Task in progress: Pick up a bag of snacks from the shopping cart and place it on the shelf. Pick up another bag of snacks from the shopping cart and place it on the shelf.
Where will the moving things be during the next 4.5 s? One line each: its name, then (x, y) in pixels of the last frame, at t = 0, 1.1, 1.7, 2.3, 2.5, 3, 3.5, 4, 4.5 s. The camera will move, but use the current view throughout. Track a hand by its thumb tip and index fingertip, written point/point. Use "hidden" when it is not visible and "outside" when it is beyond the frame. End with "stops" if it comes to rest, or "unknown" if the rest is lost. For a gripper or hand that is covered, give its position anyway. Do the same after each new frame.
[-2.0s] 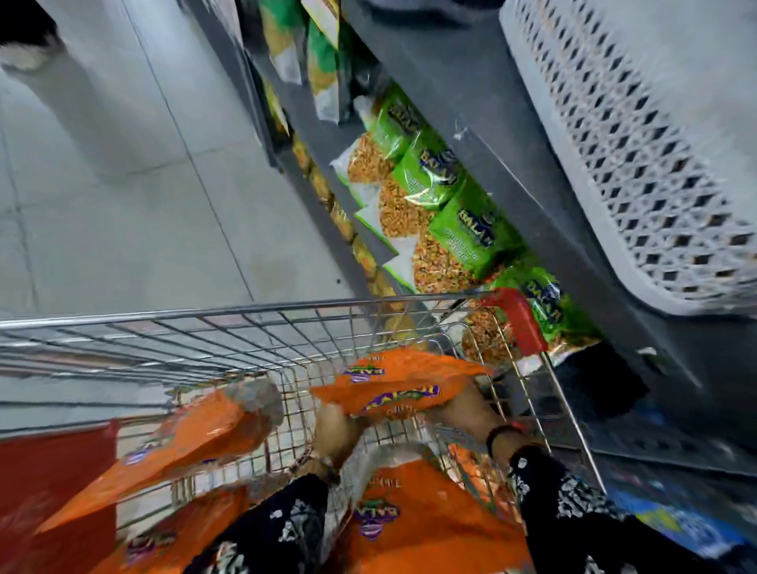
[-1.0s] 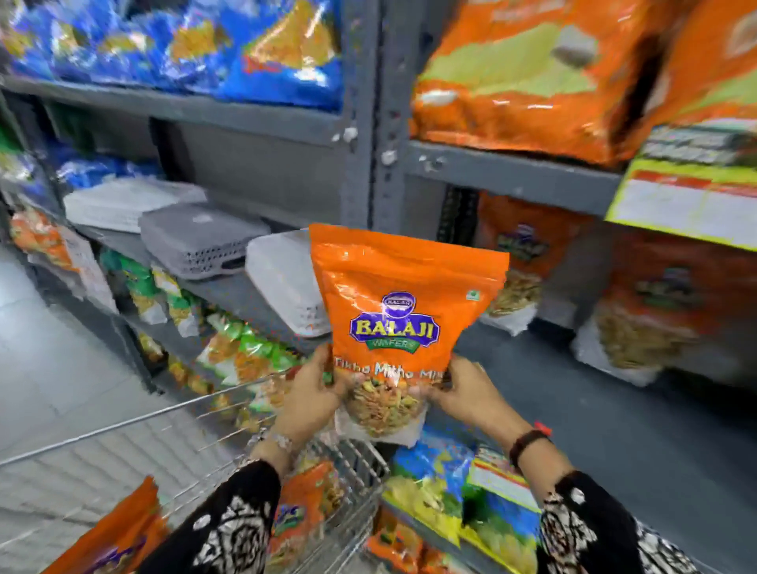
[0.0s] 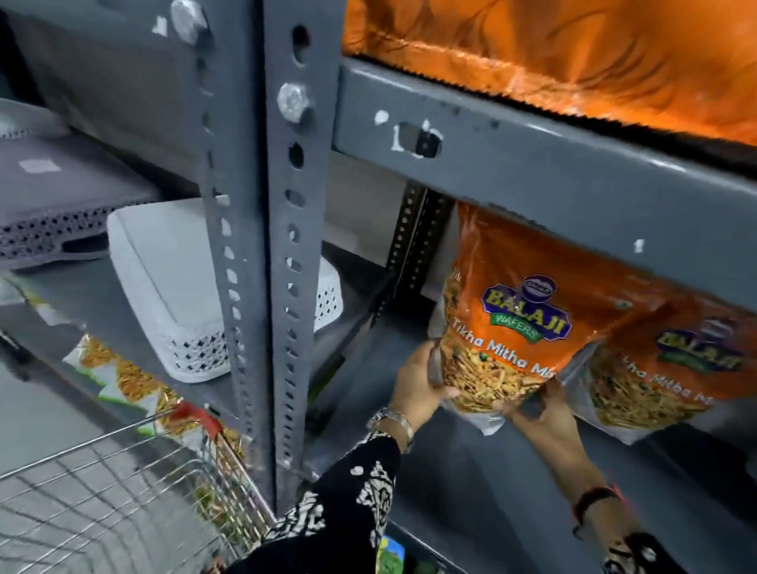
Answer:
orange Balaji snack bag: (518, 325) (494, 339) stops
orange Balaji snack bag: outside outside outside (129, 536) (112, 526) (376, 559) outside (756, 475) outside
left hand: (467, 391)/(448, 340) outside outside outside/(106, 568) outside/(101, 554) outside/(294, 531) (691, 562)/(675, 463) (646, 485)/(630, 415) outside/(323, 537)
right hand: (491, 402)/(523, 365) outside outside/(148, 564) outside/(169, 541) outside/(166, 526) outside/(400, 529) outside/(752, 522) (678, 518)/(713, 482) outside/(477, 555)

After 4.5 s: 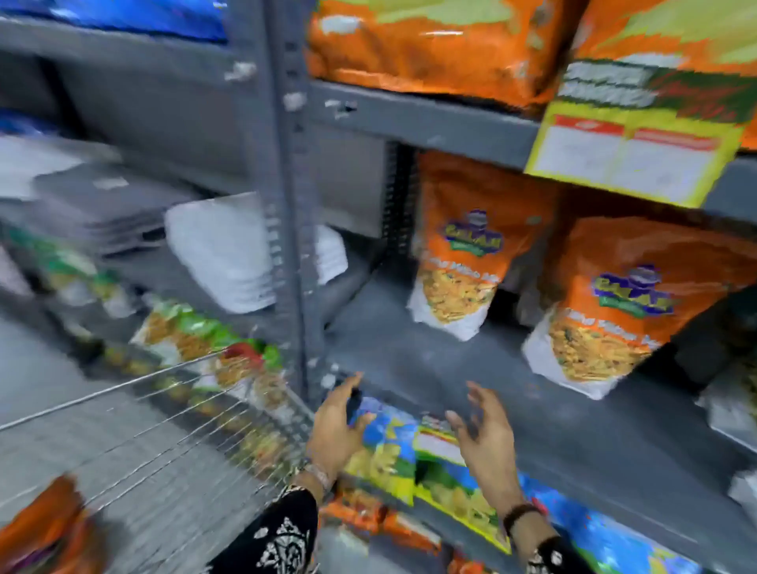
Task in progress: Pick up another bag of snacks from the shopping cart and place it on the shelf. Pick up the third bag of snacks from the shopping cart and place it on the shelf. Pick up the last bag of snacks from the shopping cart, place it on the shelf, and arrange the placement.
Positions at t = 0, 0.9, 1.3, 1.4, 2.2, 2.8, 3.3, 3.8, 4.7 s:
orange Balaji snack bag: hidden outside outside (62, 561) (470, 319) (558, 316) stops
orange Balaji snack bag: (47, 533) (47, 533) (47, 533) (47, 533) (47, 533) (47, 533) (47, 533) (47, 533) (112, 471)
left hand: (361, 423)/(346, 390) outside outside outside (453, 360)/(437, 327) (529, 350)/(504, 309) (249, 424)/(234, 391) outside (89, 512)/(72, 493)
right hand: (436, 421)/(448, 392) outside outside (120, 573)/(117, 557) (489, 367)/(500, 339) (557, 364)/(582, 341) (345, 416)/(351, 385) (100, 516)/(110, 465) (122, 500)/(124, 472)

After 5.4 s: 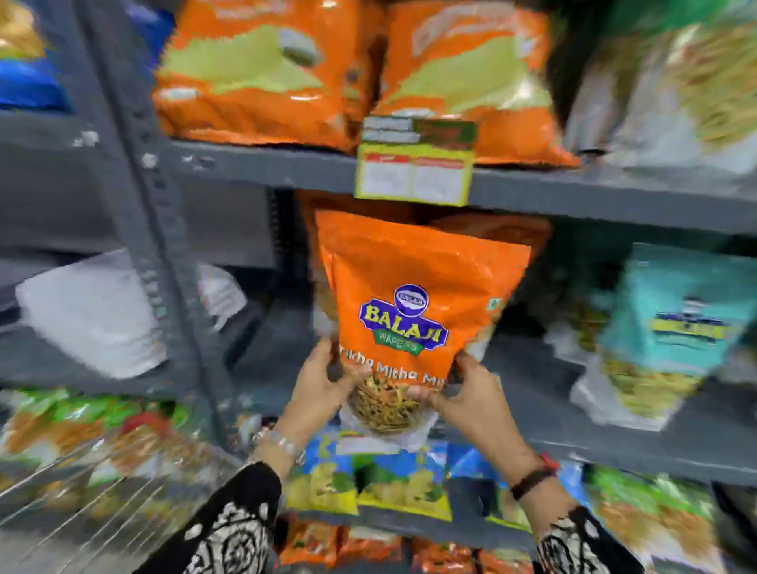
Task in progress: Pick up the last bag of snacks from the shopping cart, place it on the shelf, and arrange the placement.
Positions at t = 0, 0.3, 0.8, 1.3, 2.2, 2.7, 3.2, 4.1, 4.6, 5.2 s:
orange Balaji snack bag: (317, 254) (317, 254) (317, 254) (317, 254) (355, 263) (332, 264) (324, 258) (374, 265) stops
orange Balaji snack bag: (417, 299) (417, 299) (417, 299) (417, 299) (417, 299) (417, 299) (417, 299) (376, 301) (310, 292) (306, 291)
orange Balaji snack bag: (405, 325) (559, 328) (576, 337) (581, 331) stops
left hand: (384, 369)/(376, 337) (525, 366)/(510, 323) (543, 365)/(530, 323) (415, 351)/(419, 325) (330, 300)/(319, 283) (312, 297)/(304, 277) (310, 299)/(294, 280) (356, 352)/(341, 320) (301, 348)/(279, 311) (359, 340)/(333, 310)
right hand: (420, 389)/(441, 361) (551, 379)/(579, 359) (561, 381)/(595, 365) (496, 380)/(491, 359) (364, 295)/(385, 293) (331, 305)/(360, 287) (327, 321)/(348, 293) (375, 367)/(398, 333) (316, 361)/(343, 328) (443, 340)/(460, 325)

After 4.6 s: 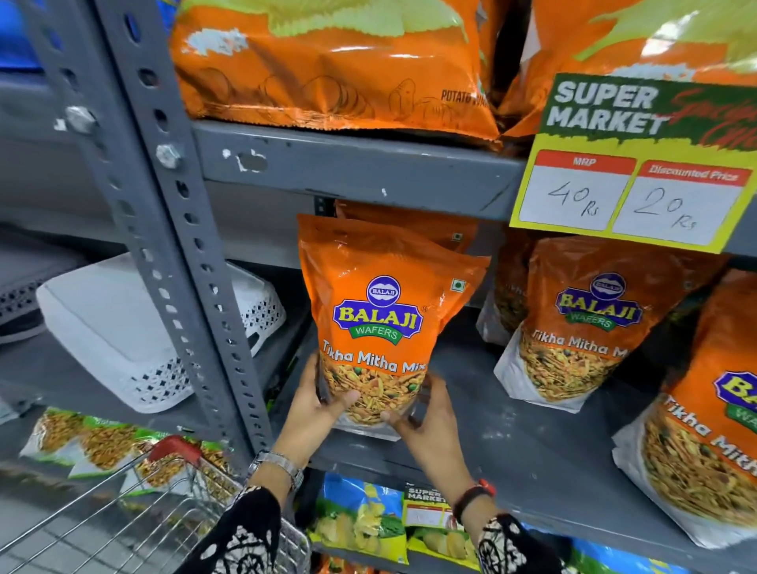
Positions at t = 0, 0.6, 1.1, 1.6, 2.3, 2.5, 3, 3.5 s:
orange Balaji snack bag: (589, 320) (589, 320) (578, 331) (555, 328) (560, 320) stops
orange Balaji snack bag: (707, 426) (707, 426) (707, 426) (707, 426) (707, 426) outside (659, 396) (590, 377)
left hand: (360, 393)/(335, 346) (448, 405)/(414, 362) (568, 369)/(525, 327) (527, 361)/(513, 334) (661, 442)/(615, 365) (701, 468)/(661, 389) (595, 451)/(552, 385) (546, 445)/(512, 382)
right hand: (379, 413)/(412, 368) (552, 400)/(572, 377) (585, 361)/(616, 356) (554, 360)/(578, 342) outside (735, 487)/outside (611, 463)/(667, 414) (564, 451)/(596, 400)

